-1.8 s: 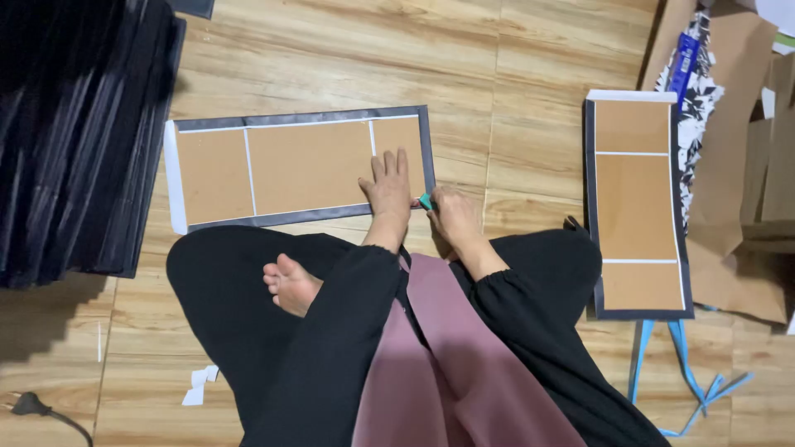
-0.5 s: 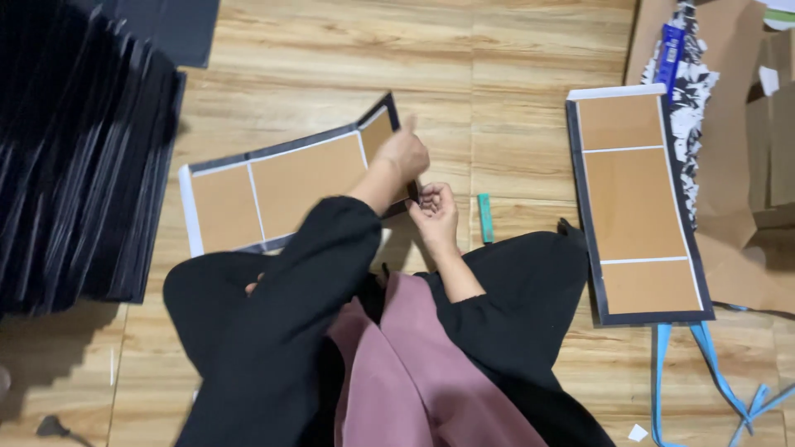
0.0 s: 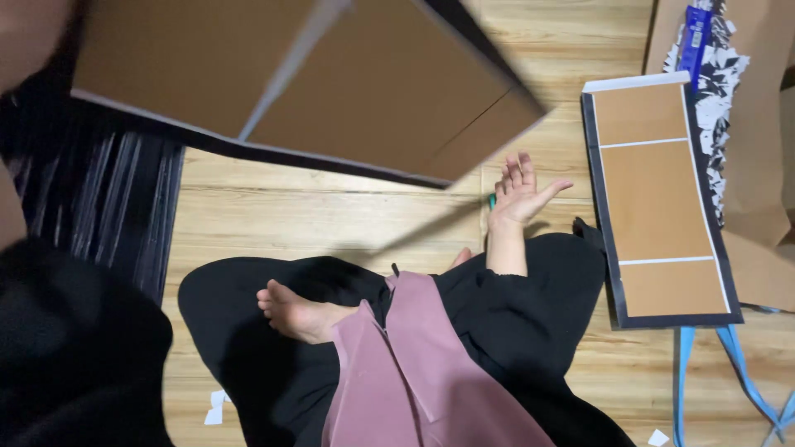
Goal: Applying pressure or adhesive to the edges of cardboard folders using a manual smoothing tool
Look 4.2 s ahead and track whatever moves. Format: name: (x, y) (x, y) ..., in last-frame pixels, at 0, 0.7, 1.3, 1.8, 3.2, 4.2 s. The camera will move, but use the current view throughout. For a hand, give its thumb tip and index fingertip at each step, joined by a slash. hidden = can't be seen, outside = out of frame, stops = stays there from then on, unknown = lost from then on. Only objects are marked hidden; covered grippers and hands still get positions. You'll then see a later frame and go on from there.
tan cardboard folder with black edges: (317, 75) (313, 187) (305, 187) (299, 196) stops
small green smoothing tool: (492, 201) (492, 201) (492, 201) (419, 161) (385, 131) (405, 214)
left hand: (376, 282)/(374, 281) (379, 226)/(378, 181) (396, 197)/(425, 157) (387, 218)/(408, 161) (383, 180)/(400, 159) (366, 196)/(361, 180)
right hand: (564, 180)/(517, 145) (422, 207)/(437, 178) (437, 189)/(447, 180) (429, 175)/(431, 161) (406, 151)/(397, 135) (423, 225)/(420, 214)

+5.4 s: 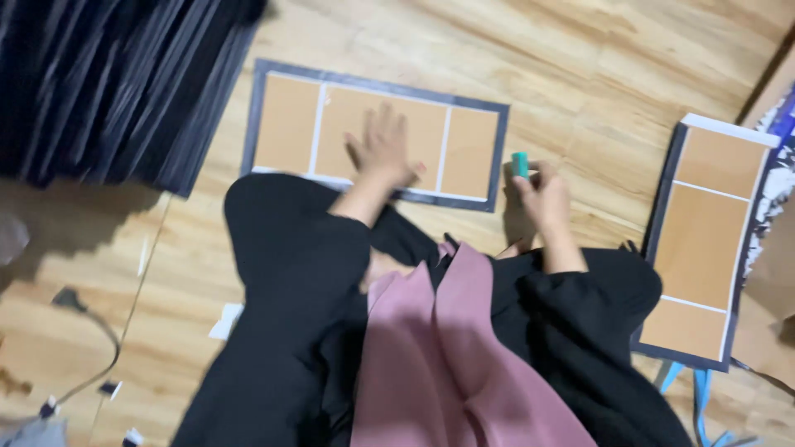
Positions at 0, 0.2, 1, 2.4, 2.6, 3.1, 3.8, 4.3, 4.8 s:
tan cardboard folder with black edges: (376, 137) (380, 131) (406, 105) (452, 74) (453, 73) (449, 71) (454, 71) stops
small green smoothing tool: (520, 166) (491, 161) (517, 150) (491, 94) (500, 185) (540, 149) stops
left hand: (425, 163)/(401, 118) (458, 189)/(444, 130) (429, 208)/(468, 140) (458, 197)/(456, 126) (457, 196)/(457, 125) (456, 195)/(456, 126) (460, 198)/(460, 127) stops
right hand: (517, 179)/(527, 169) (492, 171)/(501, 160) (518, 156)/(528, 147) (506, 96)/(499, 85) (506, 185)/(511, 173) (487, 47)/(491, 15) (688, 132)/(715, 107) (676, 120)/(701, 110) (673, 130)/(693, 114)

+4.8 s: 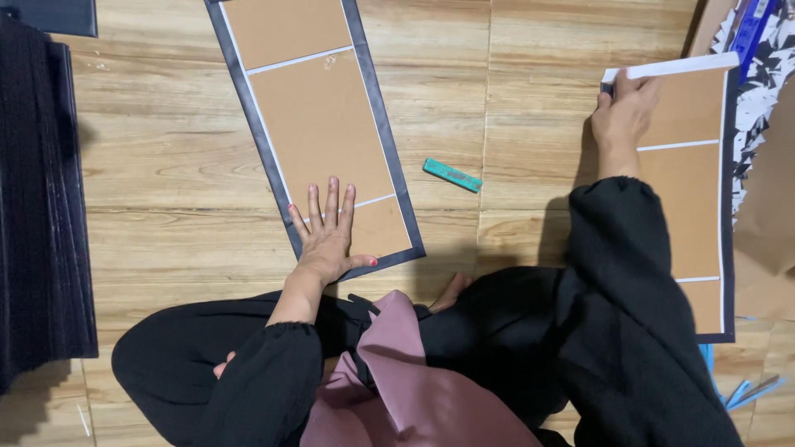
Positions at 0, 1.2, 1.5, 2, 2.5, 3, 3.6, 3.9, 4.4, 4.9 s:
tan cardboard folder with black edges: (317, 129) (315, 146) (307, 157) (328, 141) (295, 166) (278, 181) (284, 174) (284, 174) (285, 174) (287, 207)
small green smoothing tool: (452, 175) (452, 179) (417, 207) (398, 231) (483, 188) (439, 175) (399, 62) (419, 128) (420, 149) (451, 169)
left hand: (378, 264)/(350, 188) (371, 270)/(340, 197) (374, 282)/(351, 229) (300, 204)/(268, 199) (205, 127)/(215, 101) (372, 214)/(342, 172) (370, 210)/(343, 165) (372, 211)/(344, 166) (371, 211)/(346, 168) (334, 281)/(347, 241)
right hand: (604, 96)/(622, 72) (454, 205)/(460, 177) (422, 239)/(430, 225) (402, 254)/(404, 236) (477, 204)/(518, 181) (441, 195)/(443, 178) (409, 82)/(405, 69) (431, 149)/(425, 131) (428, 168)/(428, 156) (452, 193)/(461, 168)

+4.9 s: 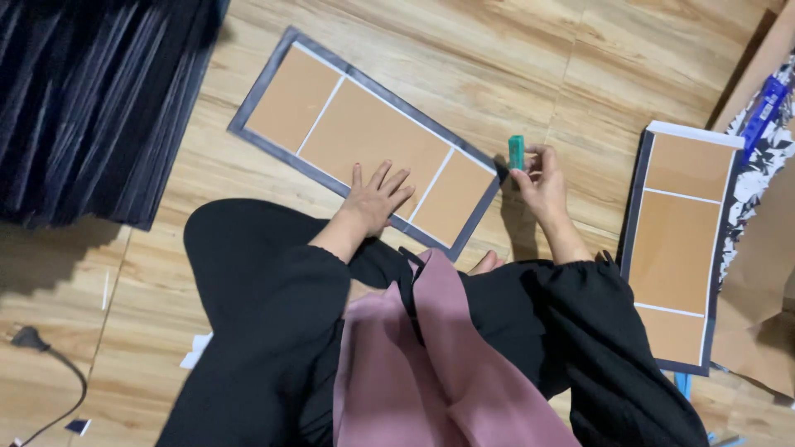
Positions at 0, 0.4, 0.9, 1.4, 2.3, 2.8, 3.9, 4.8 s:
tan cardboard folder with black edges: (370, 144) (380, 119) (410, 101) (411, 102) (414, 90) (418, 95) (425, 115) (342, 106)
small green smoothing tool: (515, 154) (484, 182) (429, 197) (422, 183) (473, 37) (462, 35) (554, 120) (473, 91)
left hand: (387, 223)/(411, 190) (381, 171)/(405, 164) (417, 203)/(403, 145) (409, 216)/(403, 146) (407, 217)/(402, 138) (407, 227)/(405, 142) (387, 175)/(397, 136) (418, 188)/(401, 134)
right hand: (514, 172)/(530, 151) (484, 198)/(492, 182) (440, 212)/(438, 198) (441, 197)/(436, 193) (484, 53)/(483, 48) (478, 46)/(477, 59) (554, 133)/(564, 126) (481, 106)/(485, 96)

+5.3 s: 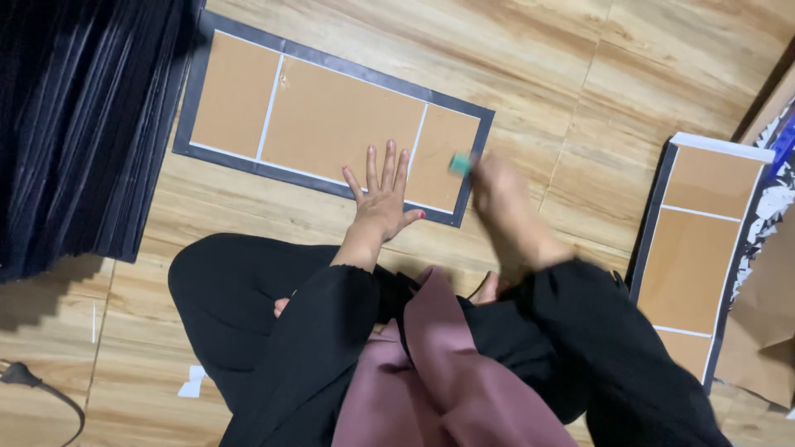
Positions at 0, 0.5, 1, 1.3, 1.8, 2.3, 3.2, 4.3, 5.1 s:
tan cardboard folder with black edges: (339, 122) (339, 126) (338, 124) (368, 116) (445, 122) (446, 110) (448, 103) (447, 124) (470, 127)
small green smoothing tool: (461, 164) (444, 220) (464, 82) (491, 134) (422, 237) (522, 61) (491, 89) (423, 226) (451, 217)
left hand: (423, 211)/(405, 153) (423, 213)/(404, 154) (423, 212)/(405, 152) (413, 229)/(422, 165) (408, 239)/(424, 176) (411, 251)/(421, 168) (407, 247)/(424, 165) (409, 259)/(426, 177) (357, 164)/(357, 135)
right hand: (475, 174)/(474, 175) (461, 231)/(456, 221) (472, 92)/(476, 79) (493, 143)/(503, 134) (429, 250)/(432, 240) (527, 76)/(529, 66) (493, 119)/(501, 106) (432, 241)/(435, 232) (446, 233)/(462, 219)

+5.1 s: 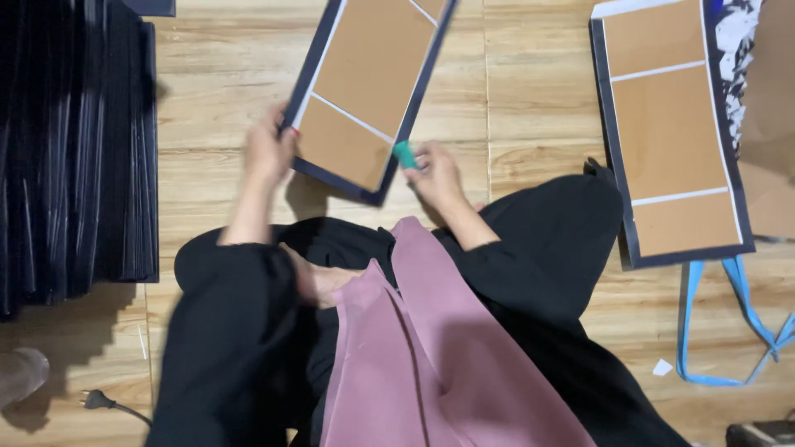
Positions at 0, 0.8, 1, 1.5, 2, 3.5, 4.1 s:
tan cardboard folder with black edges: (376, 62) (306, 110) (306, 109) (308, 111) (314, 113) (353, 111) (348, 105)
small green smoothing tool: (405, 155) (432, 88) (405, 33) (417, 69) (463, 125) (384, 132) (357, 128)
left hand: (294, 127)/(287, 104) (373, 148)/(343, 109) (374, 145)/(343, 107) (375, 146)/(346, 109) (292, 140)/(265, 128) (278, 175)/(251, 170) (273, 171)/(248, 168)
right hand: (406, 171)/(415, 154) (444, 99)/(438, 84) (422, 43)/(415, 31) (428, 80)/(425, 66) (471, 137)/(486, 112) (380, 164)/(373, 151) (374, 147)/(368, 133)

